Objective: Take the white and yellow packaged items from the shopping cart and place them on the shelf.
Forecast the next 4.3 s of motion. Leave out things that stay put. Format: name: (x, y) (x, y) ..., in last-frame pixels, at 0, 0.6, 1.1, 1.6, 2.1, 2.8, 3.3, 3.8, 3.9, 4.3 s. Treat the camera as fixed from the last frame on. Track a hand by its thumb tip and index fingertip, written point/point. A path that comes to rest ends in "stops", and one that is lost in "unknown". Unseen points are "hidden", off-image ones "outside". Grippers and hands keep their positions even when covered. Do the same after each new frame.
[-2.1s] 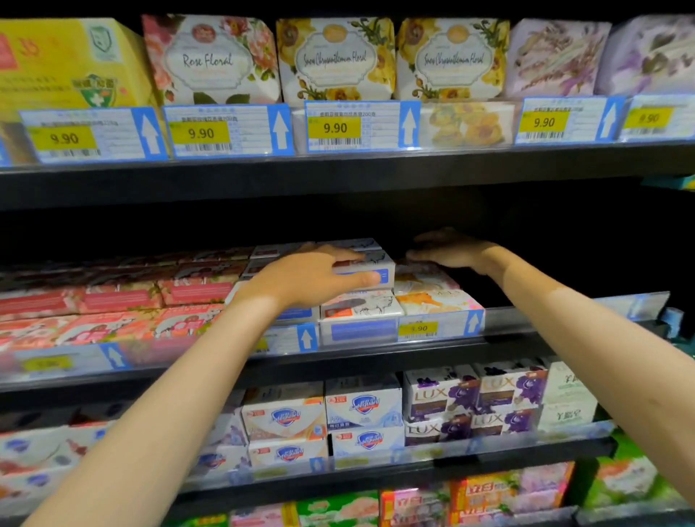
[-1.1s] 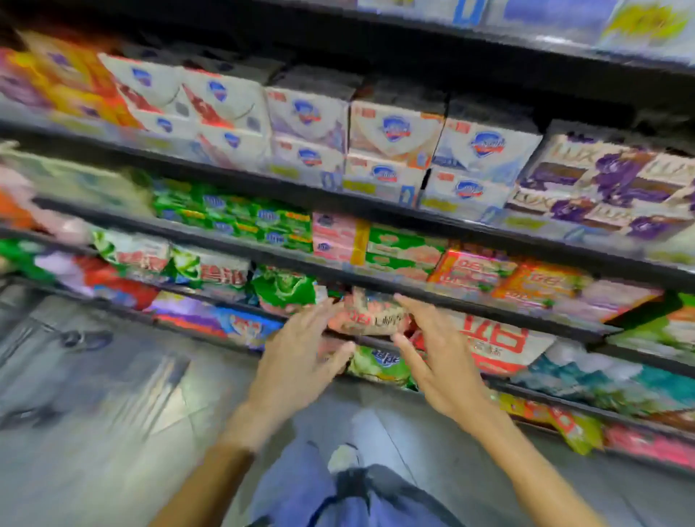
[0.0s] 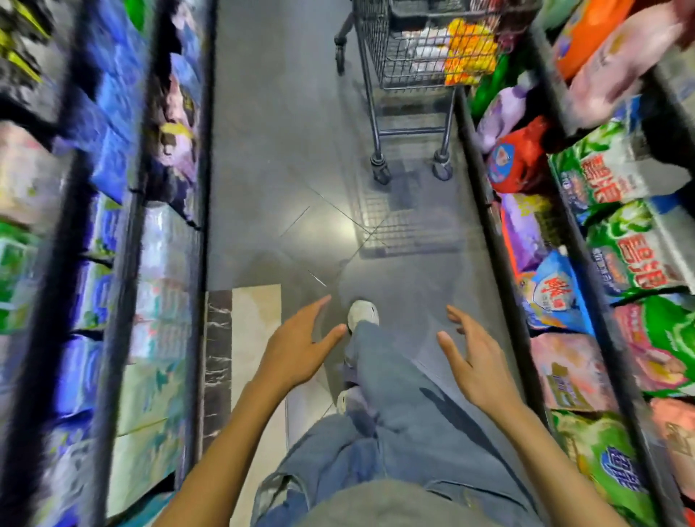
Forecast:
white goat soap box with blue side: (413, 51) (413, 51) (413, 51) (413, 51) (413, 51) (413, 51) (415, 52) (408, 44) (407, 43) (413, 20)
white and yellow MeLy soap bar: hidden hidden hidden hidden hidden (437, 4) (431, 39) (425, 40) (424, 39) (430, 25)
left hand: (345, 322)/(331, 289) (225, 164)/(212, 155) (186, 16)/(183, 24) outside outside outside (414, 40)/(412, 41) (411, 28)/(411, 33) (411, 28)/(410, 32) (415, 3)/(416, 8)
right hand: (438, 332)/(445, 308) (292, 115)/(299, 104) (250, 14)/(261, 11) outside outside outside/(448, 12) (428, 31)/(445, 48) (419, 31)/(440, 50) (419, 30)/(438, 49) (425, 15)/(438, 32)

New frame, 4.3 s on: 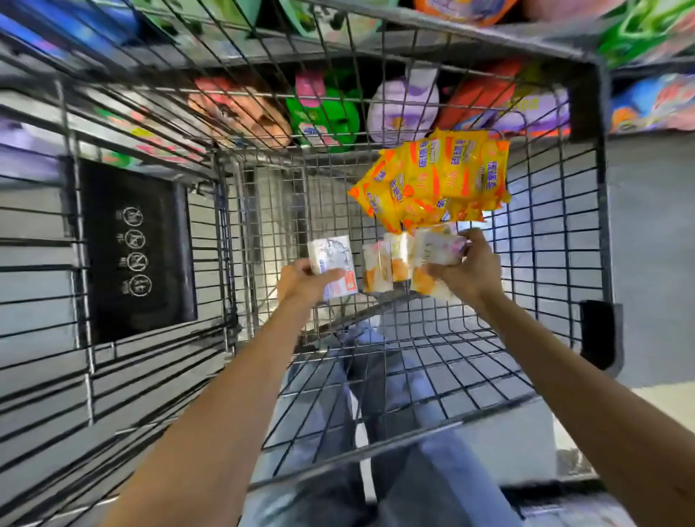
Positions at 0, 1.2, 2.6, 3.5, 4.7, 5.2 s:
white goat soap box with blue side: (332, 265) outside outside outside hidden hidden
white and yellow MeLy soap bar: (437, 255) outside outside outside hidden hidden
left hand: (345, 271)/(328, 264) outside outside outside unknown
right hand: (419, 265)/(449, 241) outside outside outside unknown

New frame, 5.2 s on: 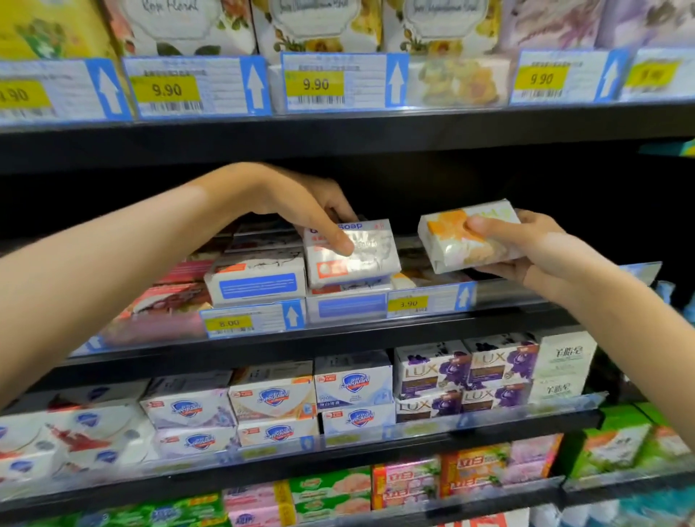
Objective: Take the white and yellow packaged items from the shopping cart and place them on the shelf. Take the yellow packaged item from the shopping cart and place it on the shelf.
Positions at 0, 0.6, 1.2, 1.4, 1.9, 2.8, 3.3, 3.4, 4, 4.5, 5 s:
white goat soap box with blue side: (351, 252) (358, 262) (351, 266) (352, 269) (354, 268) (353, 268) (352, 267) (352, 268) (352, 268) hidden hidden
white and yellow MeLy soap bar: (470, 235) (464, 224) (440, 219) (419, 212) (389, 221) (391, 228) (391, 228) hidden hidden hidden hidden
left hand: (347, 245)/(353, 233) (368, 265)/(369, 238) (391, 233)/(373, 214) (386, 238)/(370, 224) (389, 236)/(374, 220) (387, 237)/(374, 220) (387, 232)/(367, 226) (382, 228)/(369, 229) (424, 431)/(384, 344) outside unknown
right hand: (466, 221)/(472, 212) (455, 212)/(459, 212) (432, 210)/(435, 210) (414, 201)/(413, 205) (381, 228)/(380, 223) (385, 224)/(377, 222) (387, 223)/(379, 215) (389, 225)/(379, 212) (465, 388)/(447, 322) outside unknown

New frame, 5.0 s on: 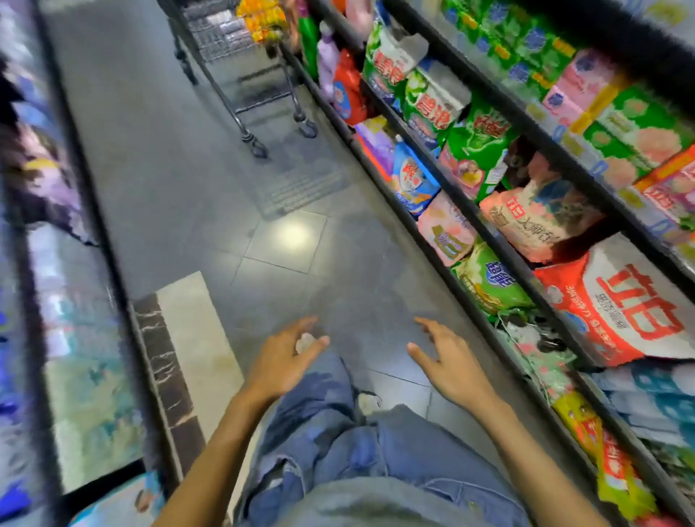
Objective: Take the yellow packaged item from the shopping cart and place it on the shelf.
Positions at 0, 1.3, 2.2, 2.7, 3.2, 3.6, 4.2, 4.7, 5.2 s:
white and yellow MeLy soap bar: hidden hidden (227, 31) (227, 31) (227, 31) (227, 31) (221, 23) outside outside
white and yellow MeLy soap bar: hidden hidden hidden (233, 31) (233, 31) (233, 31) (236, 32) outside outside
left hand: (327, 337)/(321, 316) (29, 106)/(33, 110) outside outside outside (216, 3)/(219, 14) (222, 17)/(220, 20) outside outside
right hand: (407, 342)/(413, 317) (103, 97)/(112, 89) outside outside outside (224, 7)/(235, 18) (225, 20)/(233, 30) outside outside

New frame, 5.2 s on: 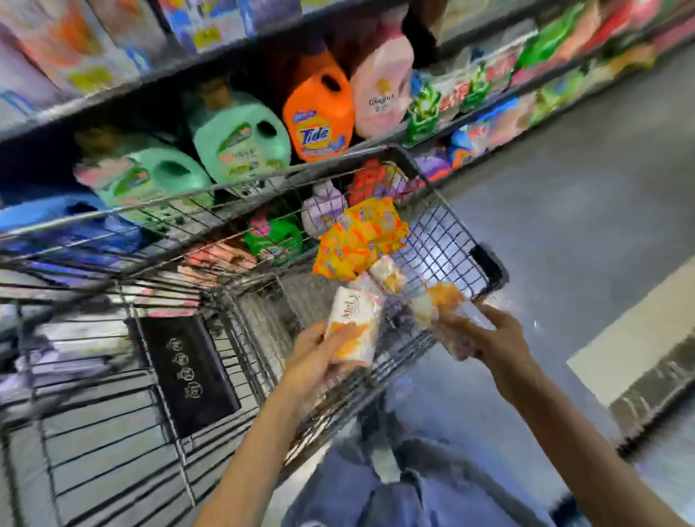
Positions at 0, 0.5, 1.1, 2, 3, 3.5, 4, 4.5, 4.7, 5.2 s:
white and yellow MeLy soap bar: (354, 324) (539, 390) (657, 333) outside outside outside outside outside outside outside
white and yellow MeLy soap bar: (451, 318) (620, 483) outside outside outside outside outside outside outside outside
left hand: (355, 328)/(355, 333) (549, 394)/(550, 396) (672, 335)/(673, 339) outside outside outside outside outside outside outside
right hand: (436, 322)/(449, 315) (611, 475)/(622, 481) outside outside outside outside outside outside outside outside

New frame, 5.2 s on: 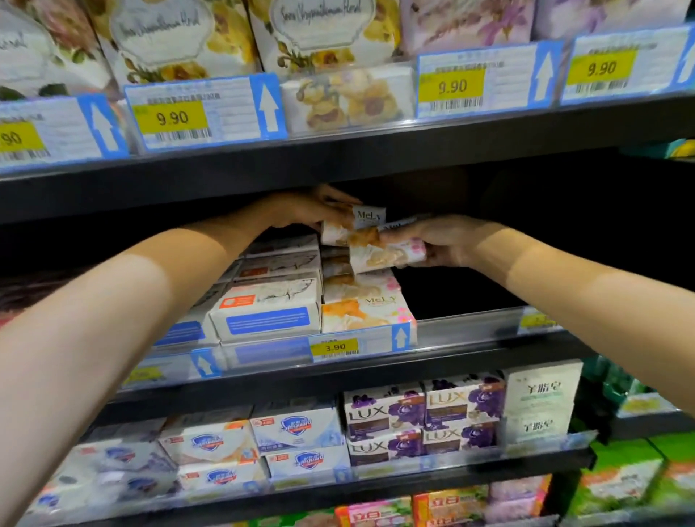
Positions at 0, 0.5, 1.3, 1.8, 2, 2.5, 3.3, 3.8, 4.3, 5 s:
white and yellow MeLy soap bar: (387, 247) (376, 248) (352, 249) (352, 246) (351, 246) (352, 247) hidden hidden hidden hidden
left hand: (354, 222)/(361, 207) (348, 230)/(349, 221) (332, 232)/(339, 223) (336, 229)/(338, 221) (337, 230)/(341, 225) (348, 233)/(347, 207) outside unknown
right hand: (376, 240)/(381, 235) (379, 269)/(375, 238) (347, 256)/(365, 229) (348, 259)/(367, 229) (348, 259)/(365, 230) (367, 252)/(381, 209) outside unknown

